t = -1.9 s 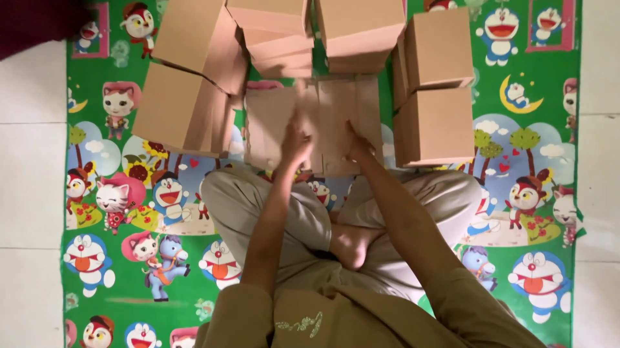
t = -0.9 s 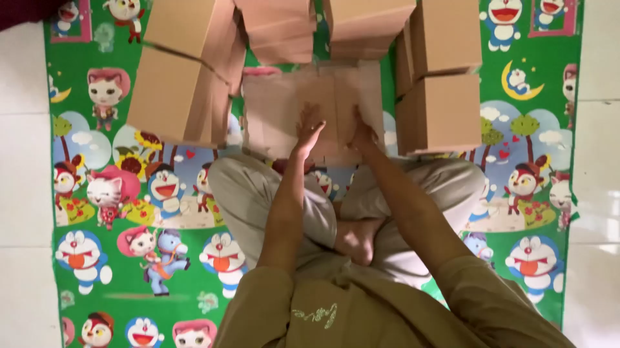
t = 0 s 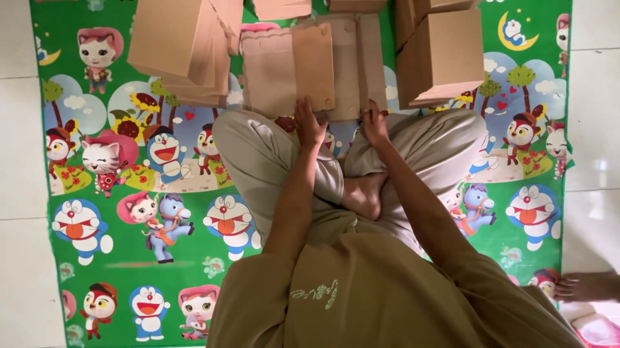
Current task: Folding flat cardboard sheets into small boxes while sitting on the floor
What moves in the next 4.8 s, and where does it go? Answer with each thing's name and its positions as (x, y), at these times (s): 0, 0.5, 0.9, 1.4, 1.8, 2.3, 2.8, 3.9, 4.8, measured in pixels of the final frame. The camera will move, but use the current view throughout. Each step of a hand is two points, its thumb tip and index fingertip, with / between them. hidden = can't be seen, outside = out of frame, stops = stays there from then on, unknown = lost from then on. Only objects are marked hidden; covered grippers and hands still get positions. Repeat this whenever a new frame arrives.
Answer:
die-cut brown cardboard box blank: (334, 70) (321, 74) (317, 78) (307, 69) (304, 71) (306, 69) (306, 86) (308, 80) (310, 82)
left hand: (327, 118)/(306, 95) (289, 111)/(285, 115) (306, 116)/(294, 121) (299, 98)/(294, 104) (311, 98)/(297, 100) (313, 102)/(291, 98) (312, 116)/(268, 100) (293, 131)/(293, 95) (289, 118)/(289, 99)
right hand: (364, 110)/(365, 97) (367, 108)/(368, 106) (360, 117)/(357, 119) (361, 96)/(354, 100) (340, 93)/(347, 92) (340, 100)/(351, 95) (315, 124)/(345, 103) (322, 131)/(335, 111) (334, 114)/(321, 109)

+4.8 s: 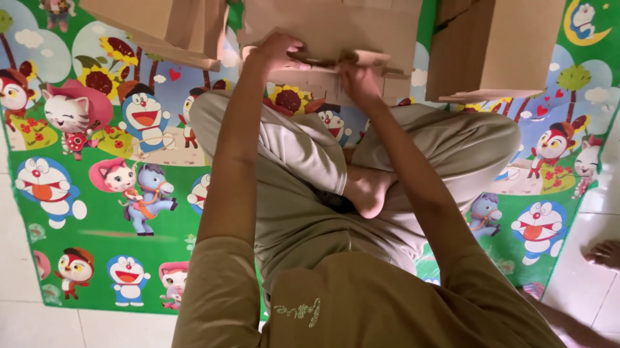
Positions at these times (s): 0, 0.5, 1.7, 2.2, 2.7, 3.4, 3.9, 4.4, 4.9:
die-cut brown cardboard box blank: (331, 31) (334, 27) (327, 47) (329, 40) (330, 36) (329, 26) (333, 27) (336, 33) (333, 35)
left hand: (301, 72)/(303, 49) (306, 70)/(305, 53) (341, 91)/(342, 70) (358, 52)/(360, 29) (358, 54)/(363, 31) (343, 38)/(354, 9) (332, 47)/outside (332, 40)/(338, 21) (345, 52)/(348, 19)
right hand: (353, 74)/(339, 66) (342, 72)/(338, 70) (364, 88)/(362, 69) (405, 51)/(409, 12) (410, 36)/(415, 23) (382, 66)/(376, 37) (378, 75)/(364, 46) (402, 66)/(364, 46) (363, 53)/(370, 38)

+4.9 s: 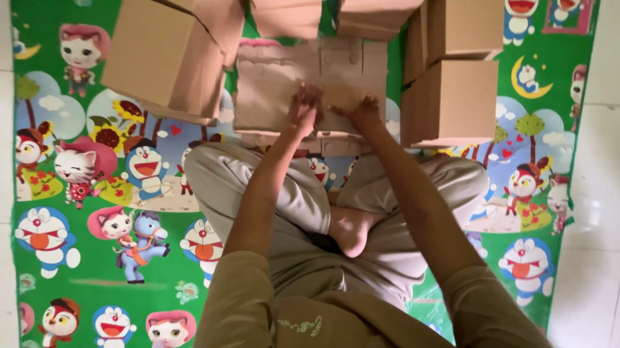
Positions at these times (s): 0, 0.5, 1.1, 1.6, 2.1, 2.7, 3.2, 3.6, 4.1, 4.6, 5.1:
die-cut brown cardboard box blank: (310, 101) (312, 103) (313, 106) (304, 108) (305, 107) (306, 111) (314, 123) (327, 119) (356, 134) (346, 167) (345, 167)
left hand: (322, 114)/(322, 88) (306, 105)/(313, 91) (255, 95)/(258, 70) (286, 115)/(280, 82) (294, 117)/(265, 76) (300, 93)/(273, 76) (388, 144)/(389, 147) (379, 129)/(378, 130) (350, 160)/(348, 152) (369, 188)/(357, 179) (363, 192)/(354, 187)
right hand: (337, 114)/(343, 102) (352, 111)/(344, 110) (347, 104)/(319, 98) (335, 104)/(322, 96) (332, 106)/(344, 104) (365, 139)/(371, 128) (381, 148)/(389, 148) (368, 144)/(374, 144) (403, 165)/(402, 163) (385, 186)/(386, 182) (384, 191)/(384, 189)

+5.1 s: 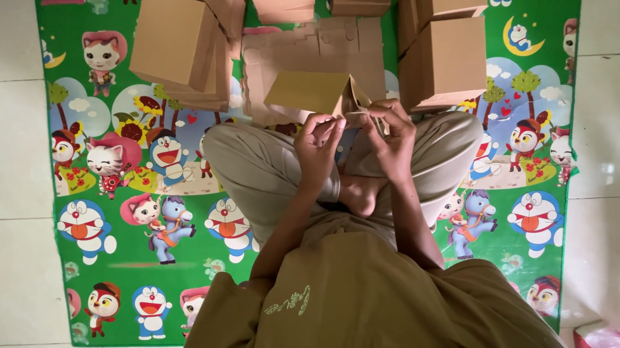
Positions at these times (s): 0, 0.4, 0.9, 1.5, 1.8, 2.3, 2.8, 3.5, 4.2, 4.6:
die-cut brown cardboard box blank: (322, 97) (321, 100) (316, 98) (314, 106) (312, 93) (321, 51) (307, 71) (307, 76) (309, 84) (309, 87)
left hand: (342, 123)/(335, 120) (329, 122)/(331, 120) (332, 120)/(331, 118) (339, 125)/(331, 115) (341, 120)/(326, 106) (349, 115)/(353, 117) (310, 131)/(299, 128) (343, 130)/(339, 131) (325, 138)/(323, 135) (329, 140)/(324, 132)
right hand: (360, 116)/(360, 114) (352, 122)/(354, 120) (340, 126)/(342, 122) (340, 127)/(348, 129) (339, 126)/(341, 128) (381, 106)/(370, 87) (355, 112)/(366, 111) (357, 113)/(354, 106) (336, 141)/(335, 138) (333, 138)/(333, 138)

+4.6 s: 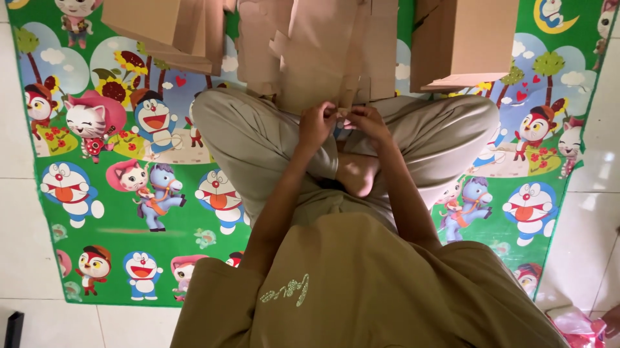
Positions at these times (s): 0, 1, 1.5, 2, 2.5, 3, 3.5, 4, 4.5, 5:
die-cut brown cardboard box blank: (322, 54) (320, 56) (323, 50) (325, 49) (323, 44) (315, 36) (299, 52) (299, 54) (311, 88) (325, 93)
left hand: (339, 115)/(333, 107) (338, 118)/(338, 106) (337, 124)/(335, 106) (340, 119)/(339, 112) (360, 63)/(348, 55) (338, 90)/(340, 80) (344, 87)/(340, 79) (343, 85)/(342, 76) (356, 90)/(346, 97) (346, 128)/(335, 104)
right hand: (343, 114)/(343, 113) (342, 115)/(342, 113) (337, 117)/(340, 115) (344, 88)/(348, 94) (350, 97)/(352, 96) (352, 82)/(355, 84) (347, 87)/(352, 84) (346, 91)/(350, 83) (343, 102)/(359, 81) (370, 74)/(376, 54)

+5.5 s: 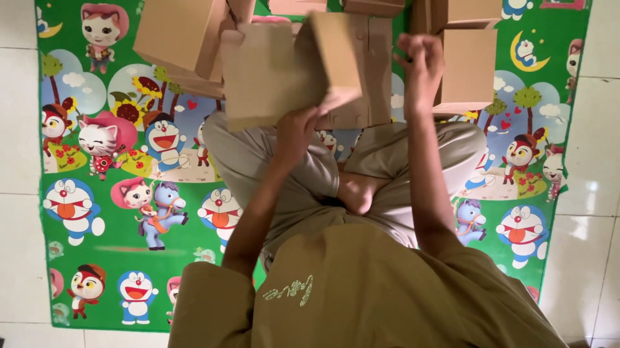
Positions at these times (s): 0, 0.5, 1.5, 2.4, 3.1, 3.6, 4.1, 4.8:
die-cut brown cardboard box blank: (291, 72) (317, 85) (350, 132) (346, 127) (346, 137) (341, 135) (338, 133) (325, 140)
left hand: (318, 120)/(321, 112) (333, 114)/(315, 93) (374, 149)/(374, 149) (363, 145)/(364, 137) (370, 154)/(369, 143) (367, 156)/(369, 147) (369, 158)/(368, 154) (357, 155)/(352, 155)
right hand: (408, 48)/(403, 47) (329, 124)/(353, 110) (384, 137)/(391, 142) (378, 145)/(379, 143) (377, 158)/(383, 157) (372, 159)/(373, 158) (370, 160)/(373, 157) (352, 158)/(365, 152)

